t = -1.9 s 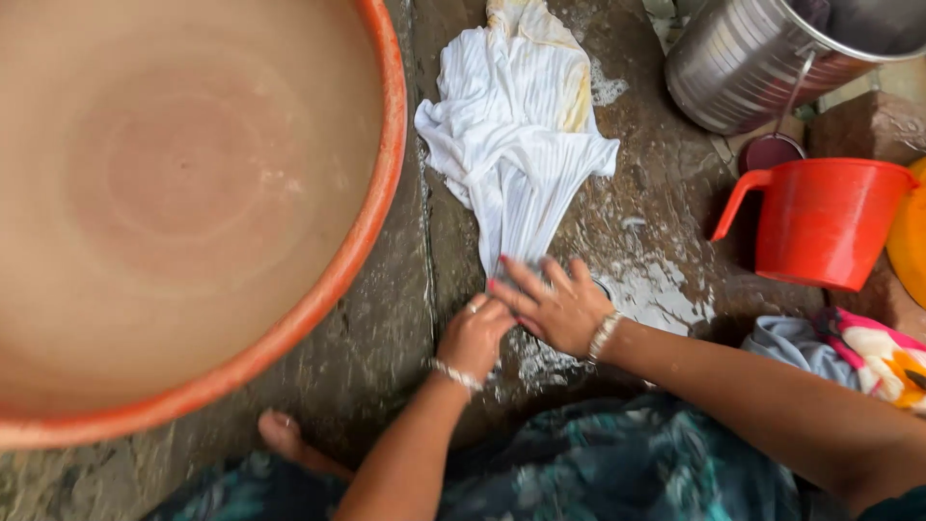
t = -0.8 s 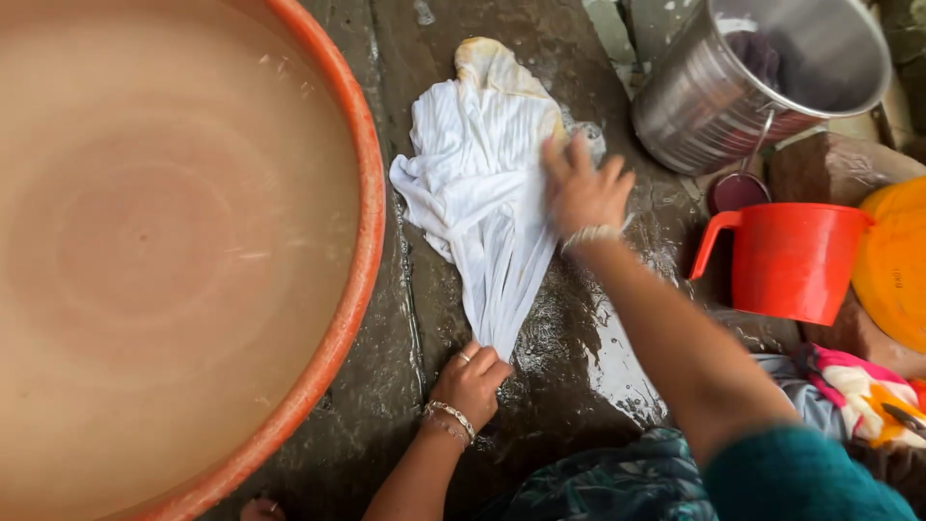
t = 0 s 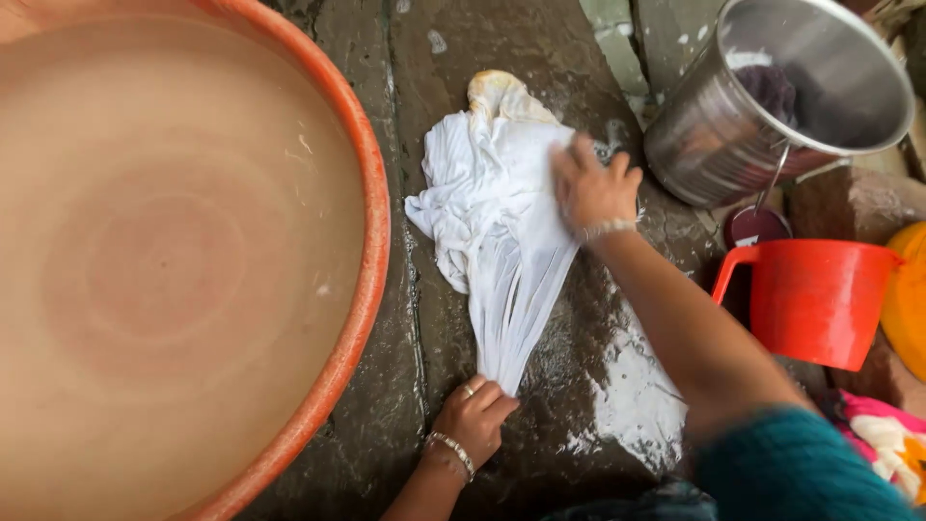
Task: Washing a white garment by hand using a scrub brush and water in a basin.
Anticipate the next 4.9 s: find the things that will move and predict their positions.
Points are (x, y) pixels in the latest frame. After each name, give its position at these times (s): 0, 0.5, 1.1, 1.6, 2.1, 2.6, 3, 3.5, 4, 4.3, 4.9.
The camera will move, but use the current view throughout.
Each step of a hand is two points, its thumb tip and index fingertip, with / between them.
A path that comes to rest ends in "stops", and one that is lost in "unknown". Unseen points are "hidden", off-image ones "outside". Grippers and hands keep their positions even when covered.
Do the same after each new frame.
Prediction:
white stained garment: (499, 210) (501, 210) (517, 211) (516, 205) (504, 217) (497, 229) (492, 224) (504, 220) (498, 215) (489, 230) (494, 225)
grey oval scrub brush: (593, 156) (556, 141) (536, 251) (518, 352) (558, 264) (597, 181) (547, 190) (475, 203) hidden hidden hidden
left hand: (495, 409)/(510, 406) (494, 410)/(512, 404) (500, 408)/(517, 405) (502, 420)/(518, 418) (503, 415)/(519, 410) (508, 418)/(512, 420) (516, 414)/(508, 419) stops
right hand: (563, 184)/(557, 147) (524, 169)/(520, 127) (540, 324)/(506, 296) (513, 387)/(479, 349) (533, 288)/(560, 266) (559, 216)/(563, 184) (521, 206)/(535, 208) (448, 224)/(437, 206) (439, 270)/(427, 242) (506, 202)/(509, 171) (541, 263)/(531, 241)

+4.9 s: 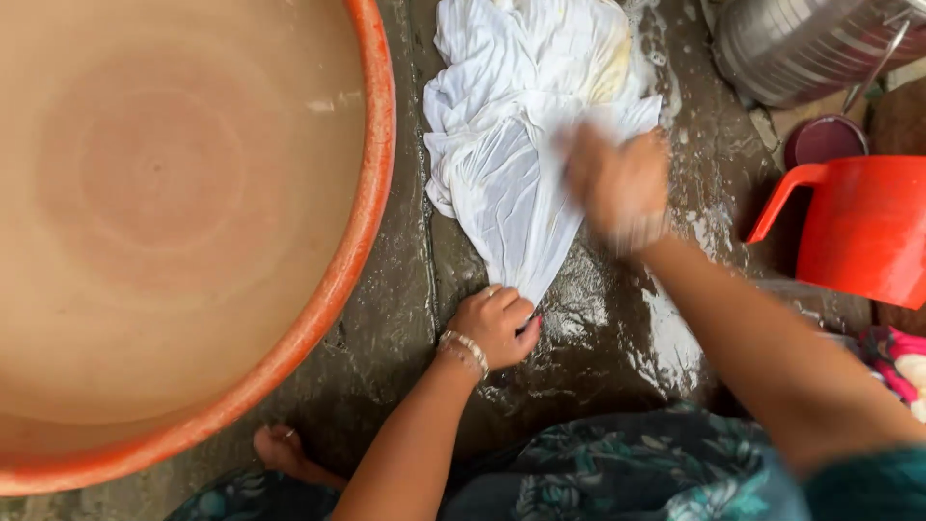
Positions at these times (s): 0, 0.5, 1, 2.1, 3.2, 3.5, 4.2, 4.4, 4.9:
white stained garment: (532, 119) (536, 98) (544, 97) (544, 96) (533, 103) (536, 110) (526, 118) (539, 92) (534, 101)
grey oval scrub brush: hidden (603, 235) (606, 231) (607, 228) (611, 208) (605, 161) (592, 53) (549, 241) (550, 238)
left hand: (535, 321)/(524, 318) (567, 166)/(539, 156) (547, 161)/(528, 156) (550, 154)/(542, 152) (528, 300)/(515, 300) (537, 330)/(520, 335) (530, 323)/(514, 325) stops
right hand: (578, 169)/(570, 143) (588, 256)/(595, 204) (587, 250)/(596, 199) (587, 254)/(592, 202) (601, 228)/(642, 159) (568, 161)/(551, 117) (563, 85)/(565, 25) (538, 273)/(501, 223) (551, 258)/(514, 215)

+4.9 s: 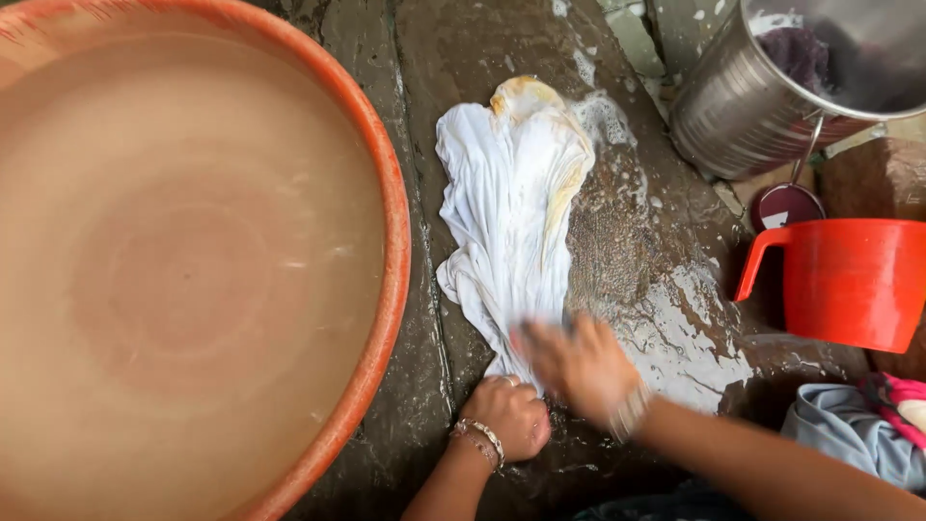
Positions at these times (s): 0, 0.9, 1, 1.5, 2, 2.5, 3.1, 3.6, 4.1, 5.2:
white stained garment: (511, 214) (509, 236) (507, 225) (517, 216) (518, 194) (516, 200) (512, 205) (522, 212) (531, 229) (517, 220)
grey oval scrub brush: (547, 339) (473, 174) (469, 170) (571, 264) hidden hidden (508, 181) (538, 353) (550, 359) (519, 240)
left hand: (539, 421)/(530, 429) (538, 419)/(525, 422) (536, 422)/(526, 417) (539, 415)/(531, 396) (536, 418)/(519, 424) (533, 420)/(518, 425) (531, 424)/(515, 429) (492, 311)/(487, 288) (507, 300)/(502, 296) (527, 419)/(518, 425)
right hand: (551, 358)/(509, 322) (457, 205)/(442, 170) (458, 201)/(447, 157) (556, 252)/(549, 197) (513, 235)/(496, 208) (499, 263)/(483, 237) (493, 212)/(483, 174) (539, 386)/(515, 335) (544, 387)/(542, 326) (507, 268)/(490, 229)

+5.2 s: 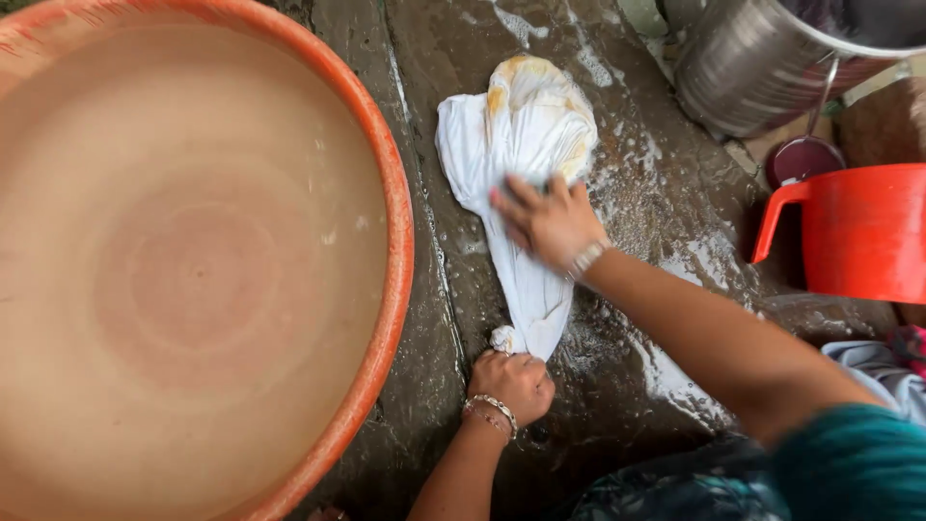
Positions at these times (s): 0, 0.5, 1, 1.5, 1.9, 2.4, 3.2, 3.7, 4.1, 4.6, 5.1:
grey oval scrub brush: (524, 200) hidden hidden hidden (557, 307) (525, 291) (548, 141) (540, 229) (534, 295) (541, 290) (502, 247)
right hand: (513, 229)/(494, 190) (487, 228)/(459, 193) (525, 222)/(522, 187) (525, 277)/(523, 251) (546, 341)/(507, 299) (525, 334)/(487, 302) (513, 170)/(505, 134) (464, 218)/(429, 181) (536, 340)/(496, 300) (539, 338)/(504, 296) (493, 265)/(469, 234)

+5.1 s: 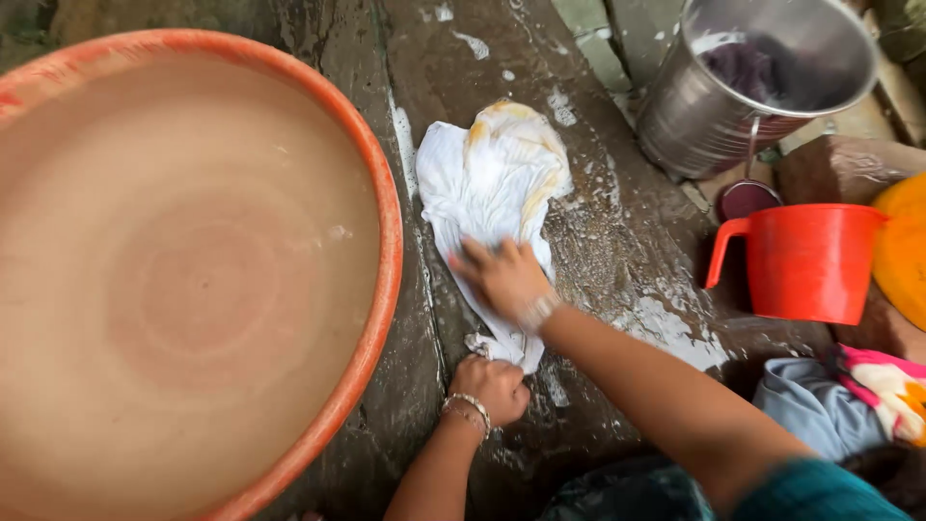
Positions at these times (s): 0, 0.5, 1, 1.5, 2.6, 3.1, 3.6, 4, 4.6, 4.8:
white stained garment: (492, 210) (501, 233) (511, 228) (533, 271) (524, 283) (515, 292) (549, 310) (531, 228) (561, 253) (569, 275)
grey oval scrub brush: (477, 263) (723, 359) stops
left hand: (518, 383)/(510, 387) (543, 357)/(542, 325) (520, 289)/(514, 287) (481, 321)/(476, 266) (475, 261)/(481, 262) (435, 298)/(457, 293) (407, 337)/(409, 307) (315, 135)/(308, 94) (412, 278)/(413, 268) (485, 336)/(500, 336)
right hand: (475, 283)/(452, 255) (590, 305)/(612, 255) (546, 293)/(565, 278) (595, 284)/(590, 258) (582, 280)/(574, 282) (543, 284)/(525, 286) (693, 232)/(680, 237) (732, 125)/(714, 126) (734, 174)/(724, 169) (695, 219)/(689, 216)

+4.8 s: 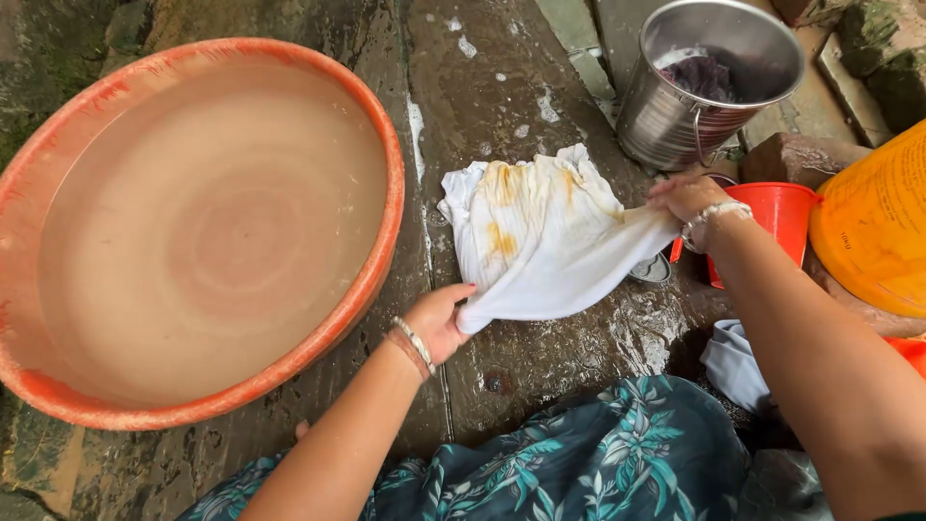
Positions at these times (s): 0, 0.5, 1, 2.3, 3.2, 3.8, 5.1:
white stained garment: (543, 239) (510, 96) (517, 210) stops
grey oval scrub brush: (650, 266) (650, 266) (596, 247) (492, 191) (415, 131) (459, 163) (548, 153)
left hand: (468, 284)/(482, 287) (312, 116)/(315, 88) (504, 353)/(504, 314) (523, 356)/(533, 339) (521, 354)/(533, 336) (522, 346)/(535, 328) (461, 219)/(444, 202)
right hand: (651, 195)/(647, 193) (714, 63)/(719, 36) (604, 284)/(621, 227) (520, 233)/(552, 206) (442, 186)/(430, 157) (507, 216)/(493, 197) (569, 202)/(576, 161)

